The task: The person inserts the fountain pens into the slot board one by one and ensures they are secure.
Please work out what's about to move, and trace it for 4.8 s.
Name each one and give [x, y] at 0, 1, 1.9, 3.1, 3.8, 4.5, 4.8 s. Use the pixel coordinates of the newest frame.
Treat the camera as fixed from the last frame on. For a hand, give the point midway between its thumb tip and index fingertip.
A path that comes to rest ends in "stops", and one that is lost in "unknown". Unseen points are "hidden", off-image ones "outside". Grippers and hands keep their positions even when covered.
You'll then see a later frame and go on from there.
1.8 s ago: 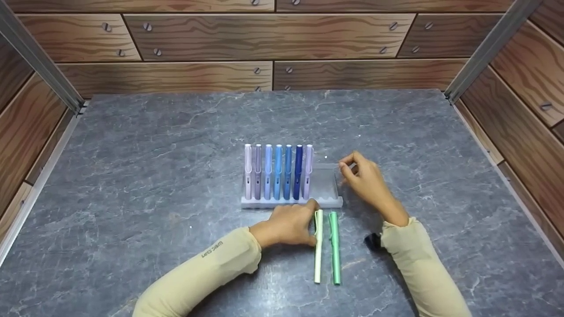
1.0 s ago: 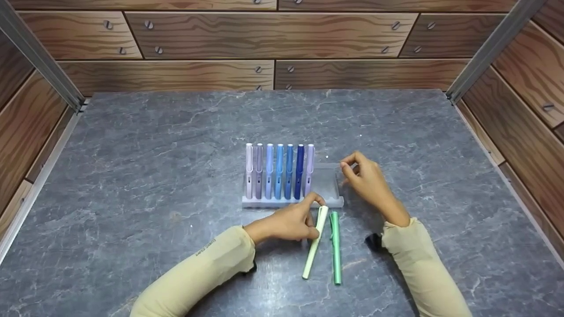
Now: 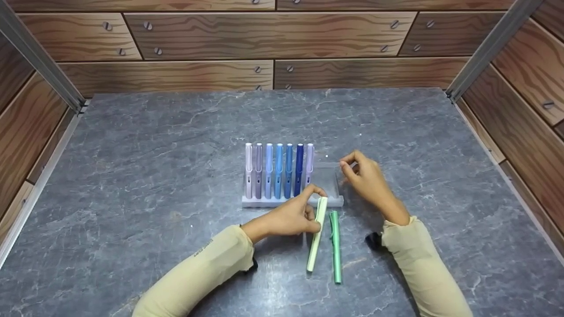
pale yellow-green fountain pen: [317, 234] [318, 199] [319, 178] [321, 176] [319, 174] stops
left hand: [330, 216] [329, 186] [327, 171] [331, 168] [329, 165] [332, 181] [338, 195]

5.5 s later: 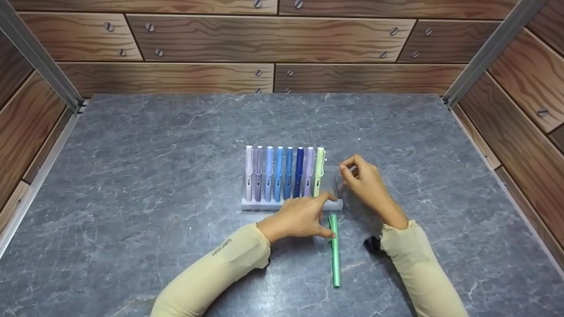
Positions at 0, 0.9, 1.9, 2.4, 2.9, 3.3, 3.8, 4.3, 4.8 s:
bright green fountain pen: [336, 250] [336, 250] [336, 250] [333, 250] [327, 245] [328, 243] [330, 237] [334, 216] [335, 198]
left hand: [342, 221] [339, 231] [338, 232] [337, 232] [337, 228] [340, 226] [343, 220] [342, 200] [338, 184]

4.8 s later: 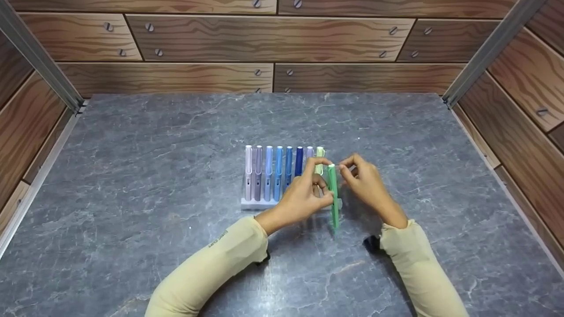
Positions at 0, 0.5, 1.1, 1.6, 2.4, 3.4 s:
bright green fountain pen: [334, 197] [330, 183] [330, 178] [329, 177] stops
left hand: [337, 184] [335, 177] [336, 174] [337, 173] [336, 167] [315, 161]

